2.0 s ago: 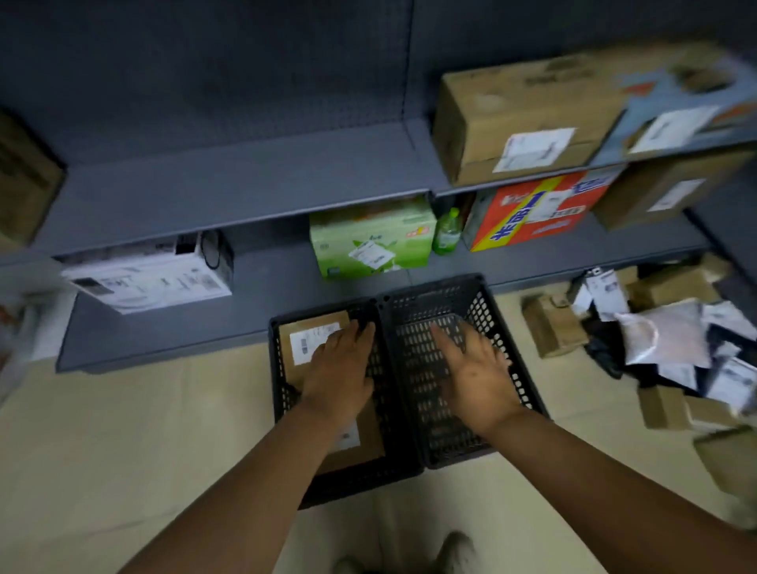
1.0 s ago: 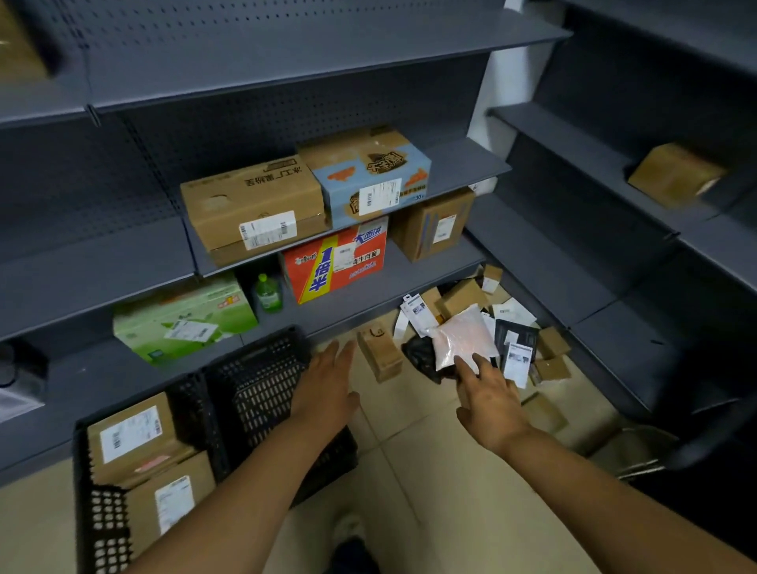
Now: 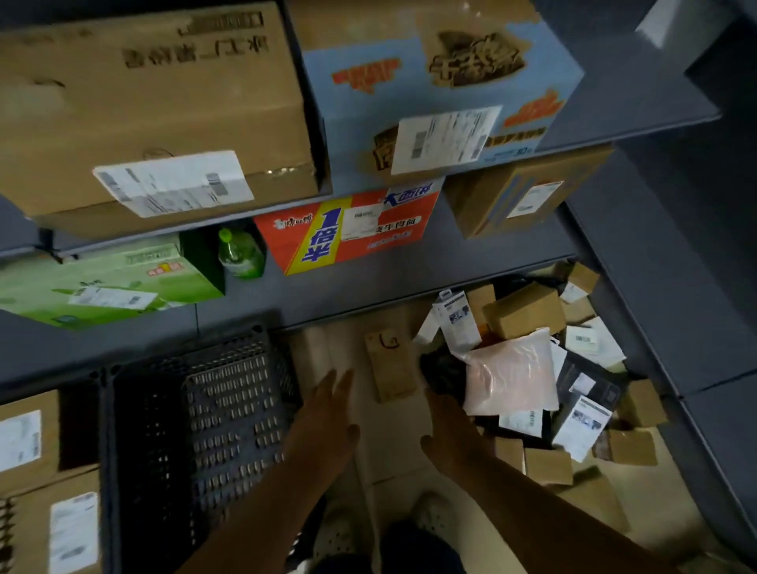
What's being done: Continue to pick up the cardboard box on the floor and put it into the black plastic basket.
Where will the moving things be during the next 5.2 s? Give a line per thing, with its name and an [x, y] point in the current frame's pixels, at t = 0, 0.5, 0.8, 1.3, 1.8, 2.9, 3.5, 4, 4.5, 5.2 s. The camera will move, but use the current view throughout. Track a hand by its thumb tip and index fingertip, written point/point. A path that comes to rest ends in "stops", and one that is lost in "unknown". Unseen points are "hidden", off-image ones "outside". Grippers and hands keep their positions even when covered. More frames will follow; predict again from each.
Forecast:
small taped cardboard box: [389, 363] [389, 363] [387, 358] [389, 356] [400, 327] outside hidden hidden outside outside
left hand: [355, 419]/[346, 360] [358, 391]/[349, 356] [353, 399]/[348, 365] [354, 392]/[345, 357] [338, 286]/[320, 272] unknown
right hand: [420, 428]/[428, 380] [381, 389]/[404, 359] [369, 394]/[404, 362] [392, 409]/[426, 355] [446, 409]/[468, 297] unknown

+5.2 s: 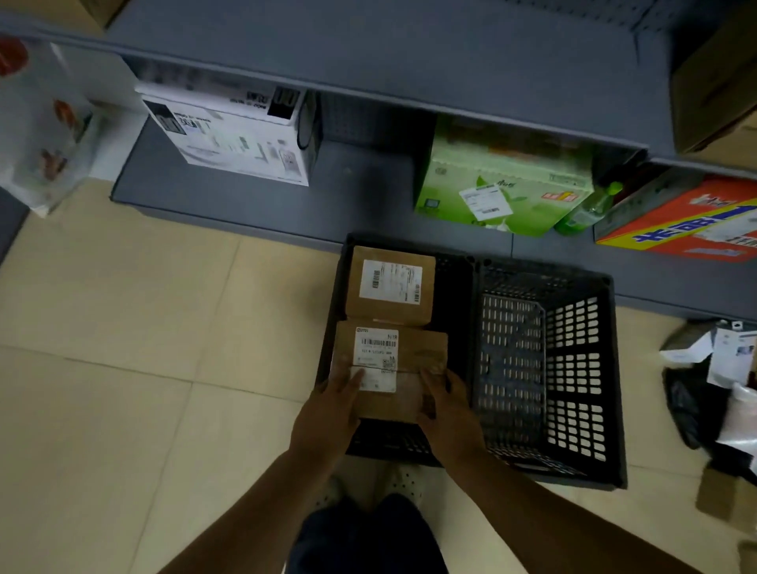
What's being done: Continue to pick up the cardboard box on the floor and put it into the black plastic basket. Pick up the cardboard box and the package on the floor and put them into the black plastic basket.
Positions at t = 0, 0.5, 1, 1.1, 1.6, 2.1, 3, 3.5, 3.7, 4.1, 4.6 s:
small taped cardboard box: [389, 369] [377, 357] [374, 351] [374, 351] [376, 352] [389, 355] [389, 355] [389, 355] hidden hidden hidden
left hand: [356, 409]/[361, 360] [353, 385]/[362, 352] [350, 387]/[360, 349] [350, 385]/[360, 349] [360, 384]/[367, 347] [415, 402]/[443, 350] outside outside outside outside outside
right hand: [416, 409]/[424, 363] [396, 379]/[399, 354] [390, 374]/[394, 351] [389, 377]/[391, 352] [407, 380]/[419, 349] [495, 440]/[518, 383] unknown

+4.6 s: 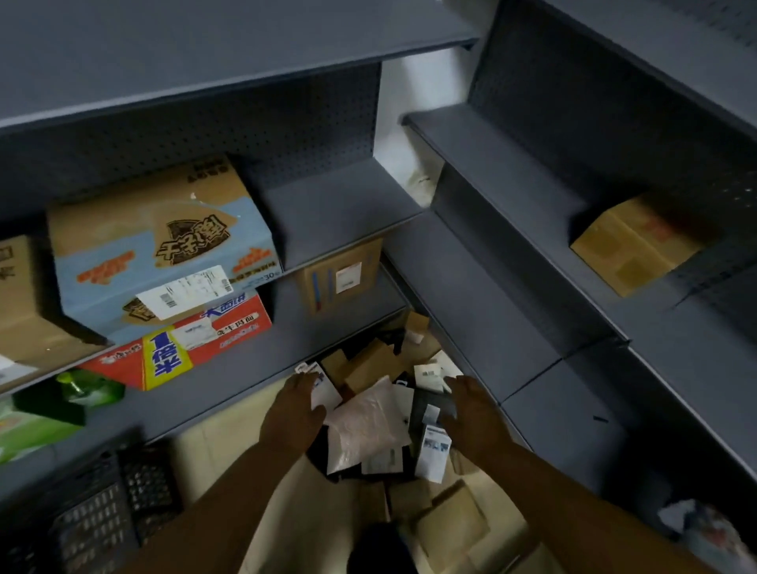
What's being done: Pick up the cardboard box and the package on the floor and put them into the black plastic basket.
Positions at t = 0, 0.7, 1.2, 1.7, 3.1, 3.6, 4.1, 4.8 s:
cardboard box with black handwriting on its label: [371, 367] [371, 367] [363, 365] [370, 359] [408, 229] [407, 211] [403, 222] [225, 478]
left hand: [321, 405]/[313, 371] [346, 379]/[341, 364] [345, 382]/[340, 374] [345, 369]/[342, 356] [337, 218]/[351, 189] [337, 213]/[333, 202] [316, 247]/[319, 206] outside/[95, 569]
right hand: [441, 411]/[447, 373] [392, 358]/[392, 346] [378, 363]/[387, 342] [392, 363]/[398, 345] [490, 217]/[480, 216] [482, 212]/[482, 232] [472, 254]/[478, 237] [319, 486]/[314, 459]

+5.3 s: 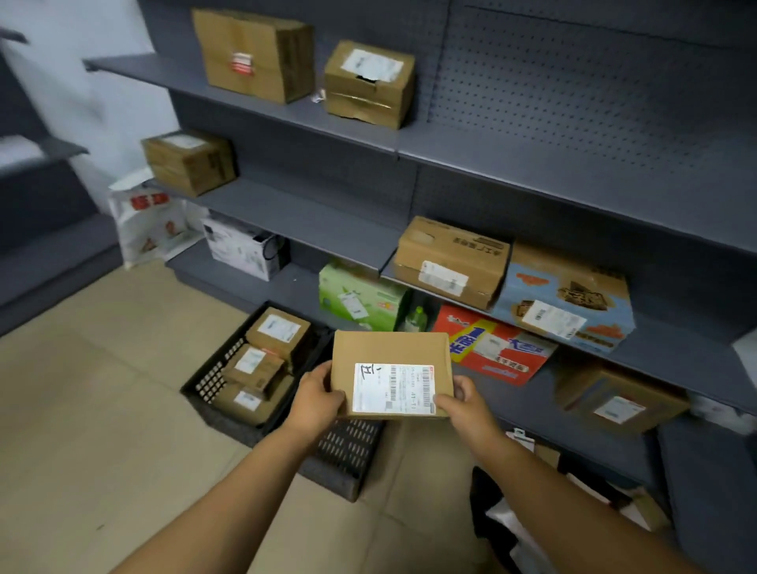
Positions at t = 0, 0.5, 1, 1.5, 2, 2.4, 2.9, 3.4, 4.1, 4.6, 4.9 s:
cardboard box with black handwriting on its label: [392, 374] [210, 354] [190, 287] [187, 258] [187, 280] [207, 312] [225, 354] [220, 376] [227, 376] stops
left hand: [337, 396]/[339, 364] [161, 383]/[167, 350] [145, 310]/[147, 286] [149, 273]/[151, 256] [158, 281]/[167, 269] [183, 309]/[190, 301] [206, 344]/[213, 339] [209, 358]/[211, 364] [225, 372]/[234, 353] [224, 377]/[235, 367] [222, 381]/[233, 371]
right hand: [436, 399]/[438, 384] [258, 378]/[260, 359] [229, 307]/[230, 296] [209, 277]/[221, 265] [194, 297]/[217, 289] [212, 328]/[235, 319] [232, 367]/[256, 357] [236, 380]/[246, 377] [236, 377]/[253, 365] [226, 376]/[243, 371] [226, 380]/[243, 372]

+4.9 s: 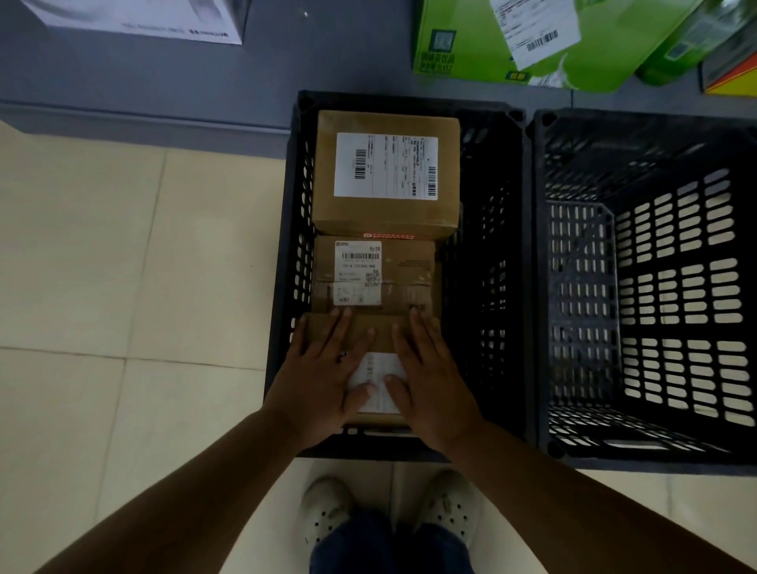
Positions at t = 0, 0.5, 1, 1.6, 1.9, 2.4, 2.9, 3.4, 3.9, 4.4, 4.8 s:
left hand: [374, 382]/[366, 333] [365, 423]/[362, 347] [334, 373]/[347, 308] [346, 352]/[355, 279] [349, 337]/[375, 261] [347, 329]/[374, 262] [408, 334]/[451, 227] unknown
right hand: [382, 375]/[394, 325] [394, 399]/[389, 346] [403, 361]/[445, 307] [397, 319]/[441, 265] [418, 259]/[455, 195] [419, 264]/[455, 197] [607, 367]/[621, 266] unknown

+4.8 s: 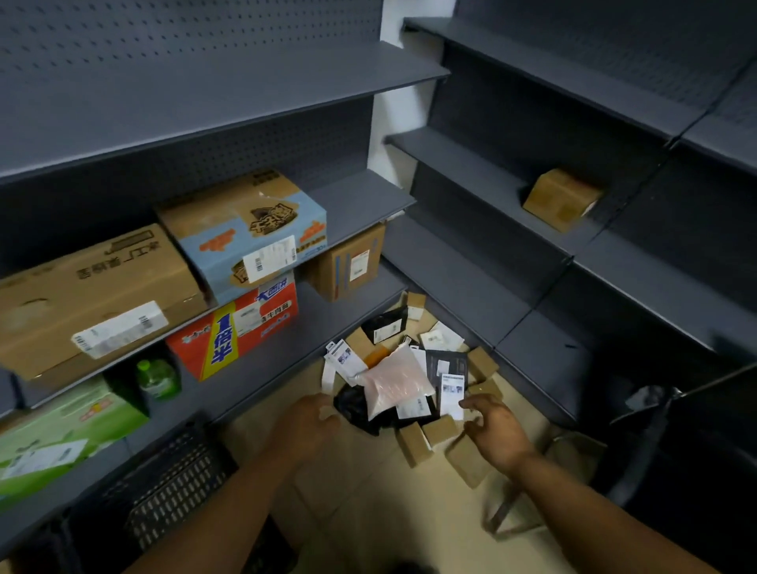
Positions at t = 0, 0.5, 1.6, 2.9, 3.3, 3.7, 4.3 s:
pale pink plastic mailer package: [395, 380] [395, 380] [389, 383] [394, 317] [396, 272] [404, 239] [400, 246]
left hand: [335, 414]/[330, 398] [392, 345]/[384, 339] [375, 378]/[368, 386] [367, 298]/[367, 304] [358, 269]/[360, 270] [362, 238]/[366, 245] [358, 253]/[340, 210]
right hand: [470, 427]/[458, 408] [485, 328]/[478, 322] [412, 368]/[411, 363] [430, 294]/[434, 296] [449, 248]/[448, 251] [471, 199]/[458, 206] [446, 213]/[444, 215]

